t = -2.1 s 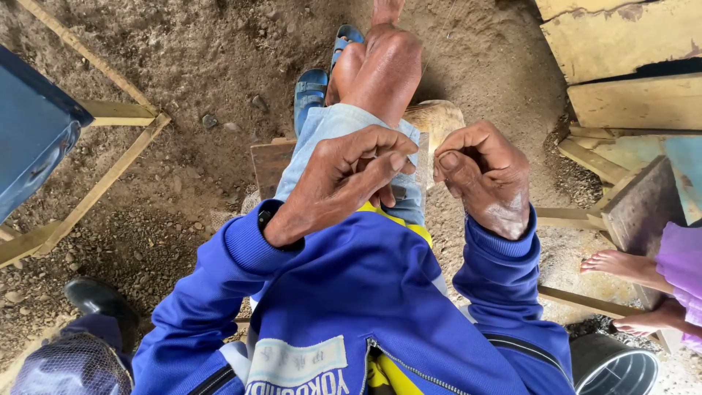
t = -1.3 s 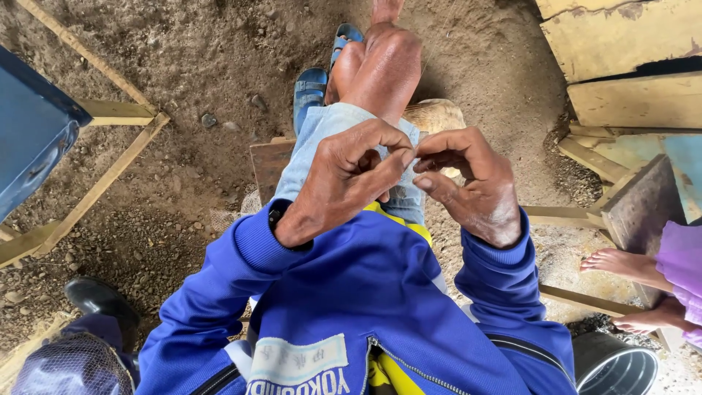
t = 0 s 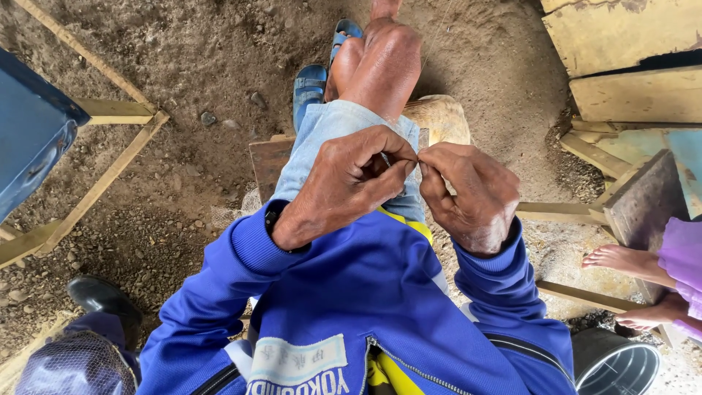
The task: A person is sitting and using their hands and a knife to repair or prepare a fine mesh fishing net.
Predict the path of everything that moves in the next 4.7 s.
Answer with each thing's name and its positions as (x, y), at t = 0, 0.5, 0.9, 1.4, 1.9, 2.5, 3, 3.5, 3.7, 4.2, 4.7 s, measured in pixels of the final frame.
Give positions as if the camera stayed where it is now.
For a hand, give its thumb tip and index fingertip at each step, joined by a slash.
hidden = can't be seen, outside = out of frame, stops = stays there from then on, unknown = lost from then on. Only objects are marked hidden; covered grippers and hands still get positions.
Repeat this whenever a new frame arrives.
left hand: (404, 166)/(408, 166) (419, 164)/(426, 167) (410, 157)/(413, 165) (410, 158)/(415, 161) (415, 164)/(422, 165) (411, 167)/(413, 172) (414, 170)/(428, 176) (407, 166)/(408, 172) (409, 161)/(410, 167) (411, 163)/(409, 168) (409, 159)/(421, 154)
right hand: (426, 155)/(419, 153) (440, 154)/(429, 149) (425, 150)/(424, 145) (427, 149)/(421, 150) (434, 150)/(423, 152) (428, 155)/(428, 153) (436, 152)/(431, 158) (434, 162)/(428, 158) (442, 161)/(421, 151) (548, 116)/(531, 144) (433, 164)/(434, 157)

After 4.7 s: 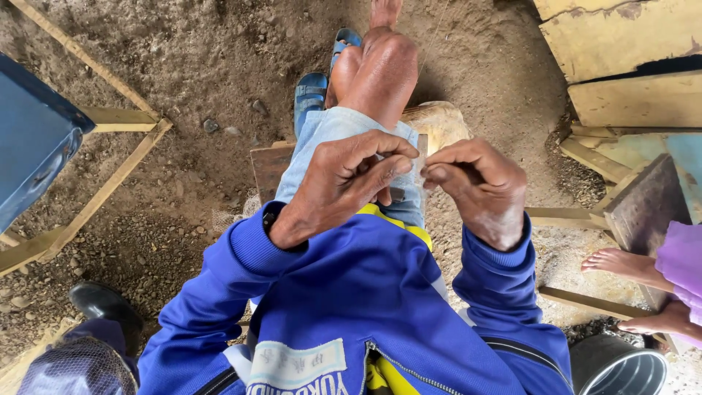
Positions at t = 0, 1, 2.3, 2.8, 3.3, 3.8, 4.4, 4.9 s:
left hand: (405, 164)/(416, 158) (395, 160)/(398, 160) (406, 173)/(413, 174) (401, 160)/(408, 164) (406, 159)/(410, 161) (411, 165)/(415, 165) (403, 173)/(408, 174) (402, 166)/(409, 167)
right hand: (429, 169)/(430, 162) (409, 173)/(414, 157) (424, 163)/(422, 163) (423, 157)/(418, 147) (423, 156)/(419, 151) (424, 153)/(420, 157) (448, 162)/(444, 162) (477, 144)/(468, 127)

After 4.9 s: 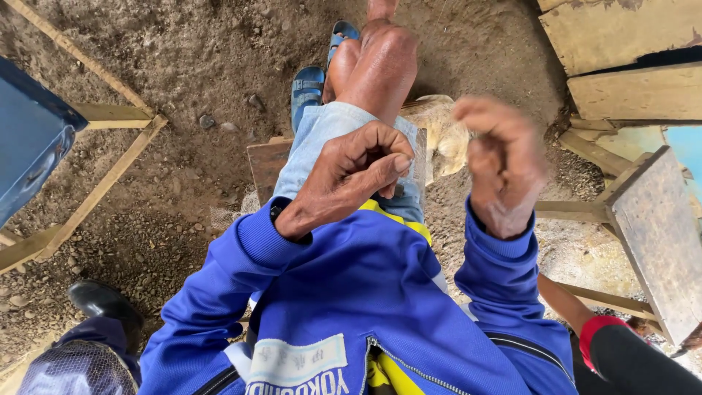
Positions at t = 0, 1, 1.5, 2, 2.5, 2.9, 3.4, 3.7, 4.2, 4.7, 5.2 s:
fine mesh fishing net: (417, 160) (419, 166) (419, 166) (419, 168) (418, 163) (402, 168) (415, 157) (417, 162) (417, 162) (419, 159) (424, 168)
left hand: (401, 163)/(407, 163) (409, 165)/(411, 170) (407, 167)/(410, 174) (400, 162)/(413, 160) (402, 160)/(408, 162) (399, 153)/(404, 158) (405, 157)/(409, 164) (407, 168)/(408, 173) (406, 165)/(407, 171) (411, 163)/(409, 169) (416, 167)/(417, 174)
right hand: (477, 139)/(468, 123) (423, 170)/(422, 162) (481, 125)/(479, 117) (439, 158)/(435, 159) (434, 156)/(430, 159) (395, 179)/(404, 175) (421, 160)/(419, 149) (427, 158)/(422, 156) (424, 160)/(422, 150) (428, 155)/(424, 153) (433, 154)/(429, 154)

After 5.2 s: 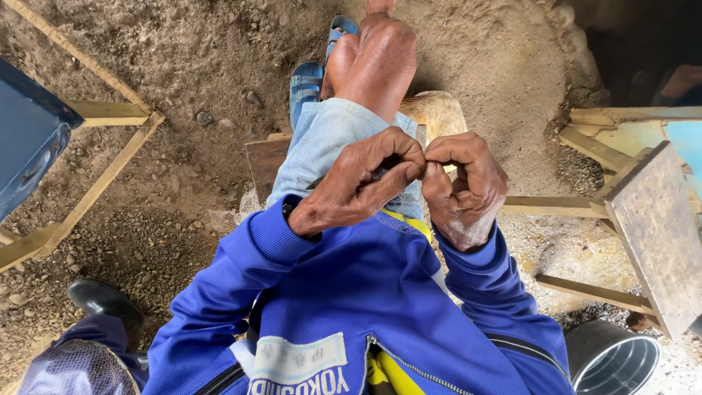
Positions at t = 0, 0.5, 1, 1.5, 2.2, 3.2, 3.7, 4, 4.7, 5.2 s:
left hand: (417, 165)/(418, 172) (416, 170)/(418, 175) (423, 171)/(421, 178) (418, 168)/(418, 174) (421, 175)/(424, 176) (413, 159)/(414, 159) (418, 158)/(419, 159) (423, 172)/(426, 175) (399, 167)/(404, 167) (410, 159)/(412, 163)
right hand: (434, 152)/(430, 152) (438, 148)/(434, 152) (433, 161)/(433, 160) (429, 163)/(432, 158) (433, 158)/(430, 159) (428, 160)/(426, 151) (429, 153)/(426, 148) (436, 155)/(430, 156) (474, 159)/(471, 160) (441, 171)/(441, 158)

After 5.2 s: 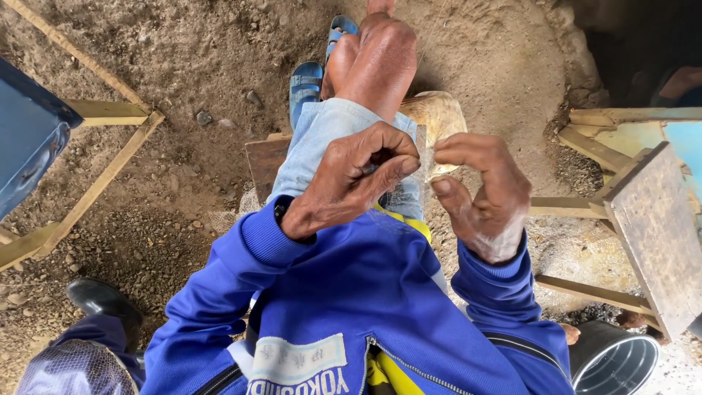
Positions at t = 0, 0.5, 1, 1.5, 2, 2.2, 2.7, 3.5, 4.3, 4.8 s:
fine mesh fishing net: (426, 162) (432, 170) (425, 164) (429, 162) (423, 156) (418, 155) (364, 132) (354, 123) (321, 116) (302, 101)
left hand: (409, 159)/(412, 164) (415, 172)/(415, 177) (416, 166)/(415, 168) (406, 163)/(424, 157) (407, 168)/(418, 149) (400, 152)/(406, 142) (286, 76)/(287, 80) (287, 62)/(290, 70) (310, 76)/(315, 82) (226, 57)/(231, 49)
right hand: (441, 171)/(441, 158) (485, 151)/(473, 153) (422, 188)/(438, 149) (446, 152)/(439, 153) (438, 145)/(435, 144) (424, 162)/(430, 146) (428, 176)/(435, 155) (491, 132)/(480, 135) (353, 205)/(355, 182) (354, 195)/(353, 177)

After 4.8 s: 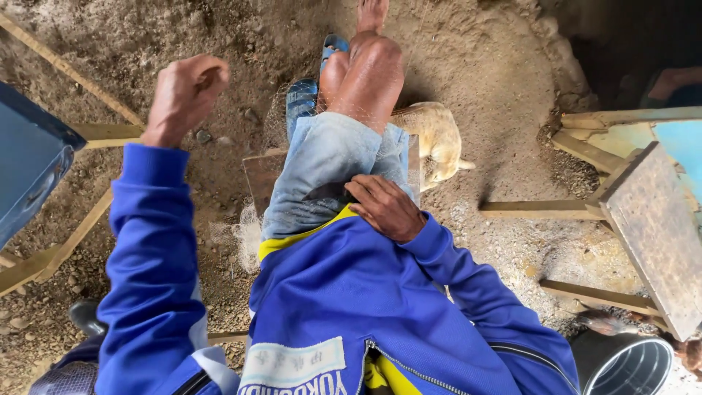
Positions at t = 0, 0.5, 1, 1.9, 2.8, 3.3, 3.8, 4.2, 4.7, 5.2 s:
fine mesh fishing net: (296, 115) (296, 114) (296, 114) (296, 114) outside outside outside outside outside outside
knife with black handle: (338, 191) (338, 191) (338, 191) (338, 191) (338, 191) (338, 191) (348, 191) (349, 195) (451, 180) (495, 41)
left hand: (222, 77)/(226, 69) outside/(418, 370) outside/(455, 365) (511, 213)/(516, 203) outside outside outside outside outside outside
right hand: (349, 204)/(347, 186) (353, 209)/(347, 185) (452, 50)/(446, 45) unknown

